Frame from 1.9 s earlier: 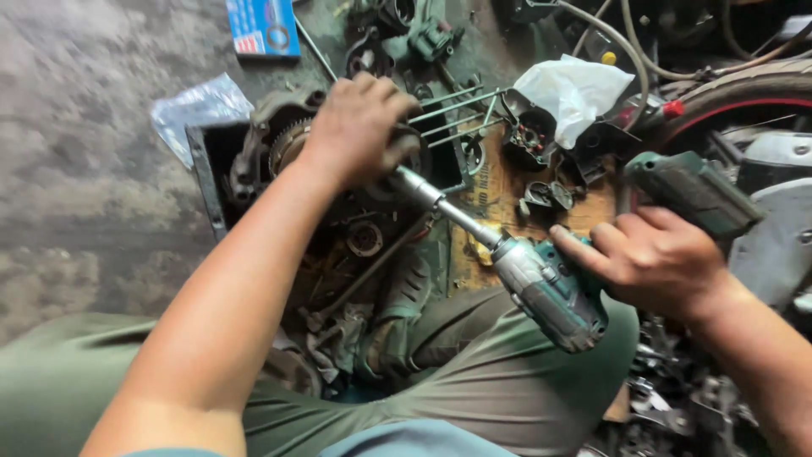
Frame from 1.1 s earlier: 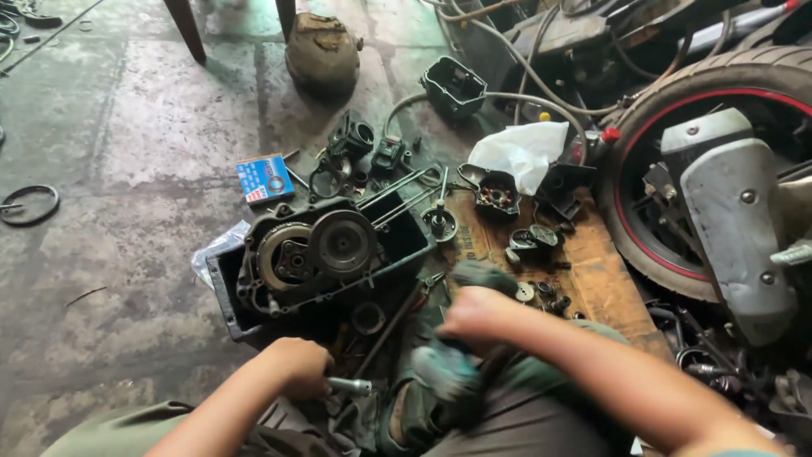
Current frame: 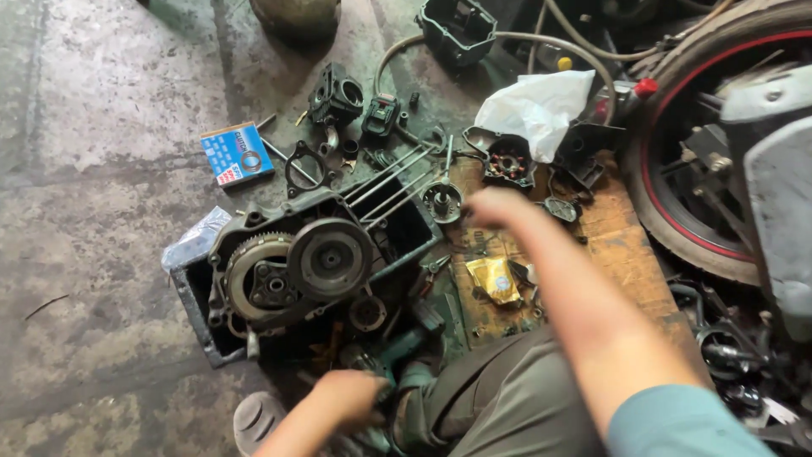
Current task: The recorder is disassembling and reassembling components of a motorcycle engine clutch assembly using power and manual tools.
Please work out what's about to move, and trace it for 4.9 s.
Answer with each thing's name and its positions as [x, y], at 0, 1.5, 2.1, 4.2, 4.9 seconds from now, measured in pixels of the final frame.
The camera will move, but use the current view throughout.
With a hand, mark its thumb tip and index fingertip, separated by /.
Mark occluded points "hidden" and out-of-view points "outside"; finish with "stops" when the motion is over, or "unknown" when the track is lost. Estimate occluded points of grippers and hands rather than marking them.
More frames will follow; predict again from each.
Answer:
black hollow engine cover: [457, 29] [381, 115] hidden hidden hidden
left hand: [378, 423]/[386, 388] [277, 300]/[283, 276] [327, 215]/[321, 199] unknown
right hand: [471, 227]/[463, 217] [390, 133]/[408, 108] [522, 295]/[531, 285] [530, 253]/[533, 250] [515, 333]/[515, 325]

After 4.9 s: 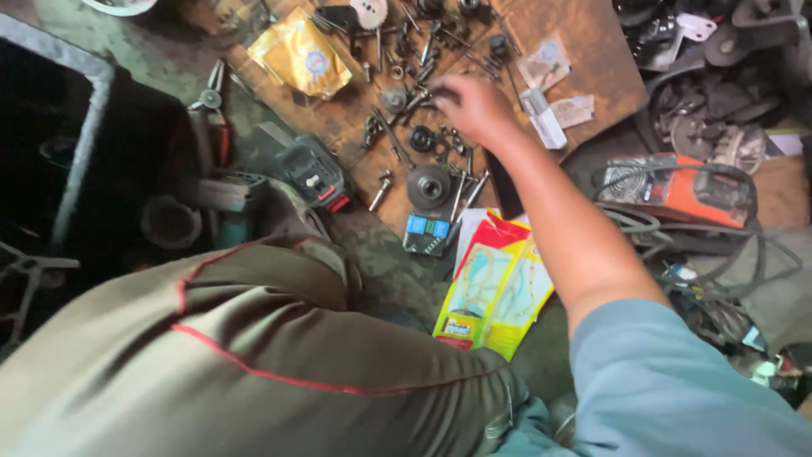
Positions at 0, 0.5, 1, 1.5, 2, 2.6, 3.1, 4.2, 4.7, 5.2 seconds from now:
yellow and red gasket set packet: [495, 286] [495, 286] [495, 286] [495, 286] [495, 286] [495, 286] [513, 281] [666, 9] hidden [366, 222]
right hand: [435, 102]/[433, 87] [422, 168]/[419, 151] [308, 161]/[293, 133] [384, 125]/[382, 97] [447, 100]/[450, 84] [538, 181]/[541, 173] [519, 215]/[512, 200] outside unknown

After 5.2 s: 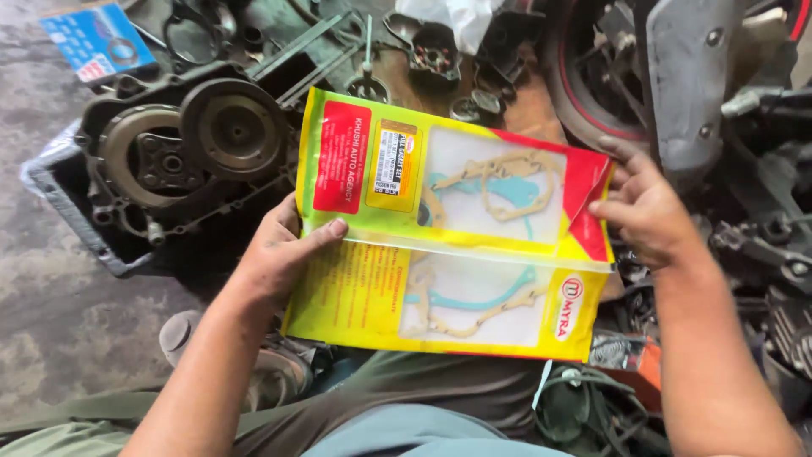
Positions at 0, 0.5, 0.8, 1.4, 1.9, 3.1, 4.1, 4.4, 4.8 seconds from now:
yellow and red gasket set packet: [450, 231] [479, 244] [485, 250] [461, 239] [452, 240] [441, 263] [411, 258] [415, 261] [403, 260]
left hand: [341, 224]/[340, 193] [365, 226]/[361, 207] [371, 231]/[368, 208] [330, 209]/[341, 190] [306, 186]/[336, 193] [282, 205]/[282, 193] [264, 186]/[297, 205] [267, 190]/[287, 212] [245, 185]/[277, 199]
right hand: [599, 206]/[606, 140] [583, 255]/[621, 193] [591, 265]/[603, 245] [576, 264]/[602, 232] [542, 292]/[576, 279] [468, 323]/[434, 281] [458, 318]/[422, 307] [465, 320]/[436, 301] [460, 315]/[428, 296]

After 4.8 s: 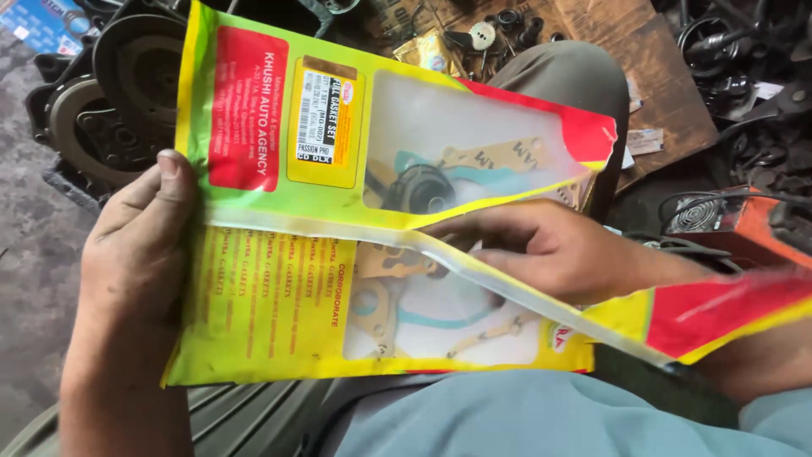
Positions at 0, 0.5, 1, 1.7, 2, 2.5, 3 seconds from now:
yellow and red gasket set packet: [387, 209] [386, 215] [396, 225] [402, 223] [404, 218] [419, 220] [449, 205]
green and tan ring gasket: hidden hidden hidden hidden hidden [490, 181] [571, 137]
left hand: [167, 157]/[226, 160] [162, 170]/[219, 167] [181, 176]/[230, 177] [197, 170]/[243, 171] [202, 168]/[246, 170] [215, 176]/[256, 175] [289, 195]/[309, 185]
right hand: [475, 262]/[436, 241] [440, 301]/[437, 213] [449, 305]/[413, 230] [459, 283]/[438, 235] [466, 253]/[435, 222] [494, 234]/[459, 217] [646, 90]/[641, 89]

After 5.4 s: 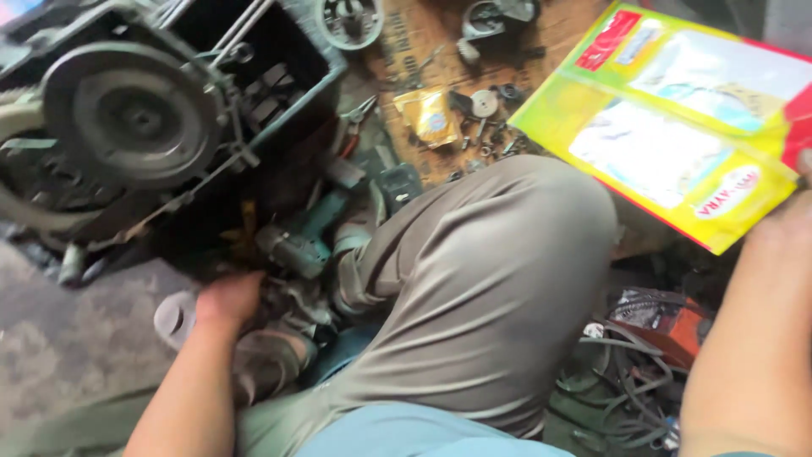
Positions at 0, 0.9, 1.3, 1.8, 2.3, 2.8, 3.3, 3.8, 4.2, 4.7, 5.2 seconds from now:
yellow and red gasket set packet: hidden [679, 203] [598, 199] [551, 380] stops
green and tan ring gasket: hidden hidden [694, 260] [301, 249] [212, 280] [232, 232] [184, 300] [184, 292] [191, 294] [203, 288] [213, 285]
round metal cover plate: hidden [254, 285] [208, 248] [202, 314] [208, 284] [197, 282] [182, 301] [185, 293] [191, 294] [204, 288] [214, 284]
left hand: [255, 286]/[261, 278] [246, 293]/[228, 269] [192, 266]/[193, 226] [166, 359]/[165, 255] [169, 341]/[159, 249] [175, 334]/[157, 242] [167, 343]/[156, 248] [158, 348]/[153, 251] [148, 344]/[150, 250] [149, 340]/[154, 248] [154, 337]/[161, 248]

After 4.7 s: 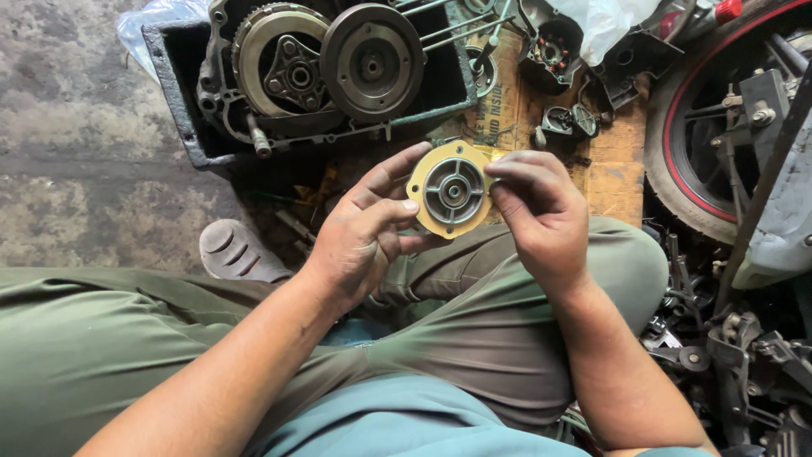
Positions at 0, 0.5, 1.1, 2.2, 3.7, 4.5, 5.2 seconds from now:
green and tan ring gasket: [452, 190] [451, 193] [443, 191] [426, 179] hidden hidden hidden
round metal cover plate: [453, 190] [452, 193] [446, 191] [427, 180] [433, 168] [377, 78] [374, 69]
left hand: [412, 206]/[425, 148] [410, 206]/[428, 151] [408, 199]/[420, 148] [397, 196]/[370, 153] [390, 170]/[392, 163] [348, 103]/[333, 93] [342, 99]/[334, 75]
right hand: [495, 187]/[491, 170] [497, 191]/[495, 165] [487, 195]/[484, 180] [441, 230]/[424, 212] [480, 161]/[481, 149] [406, 62]/[408, 51] [404, 49]/[401, 34]

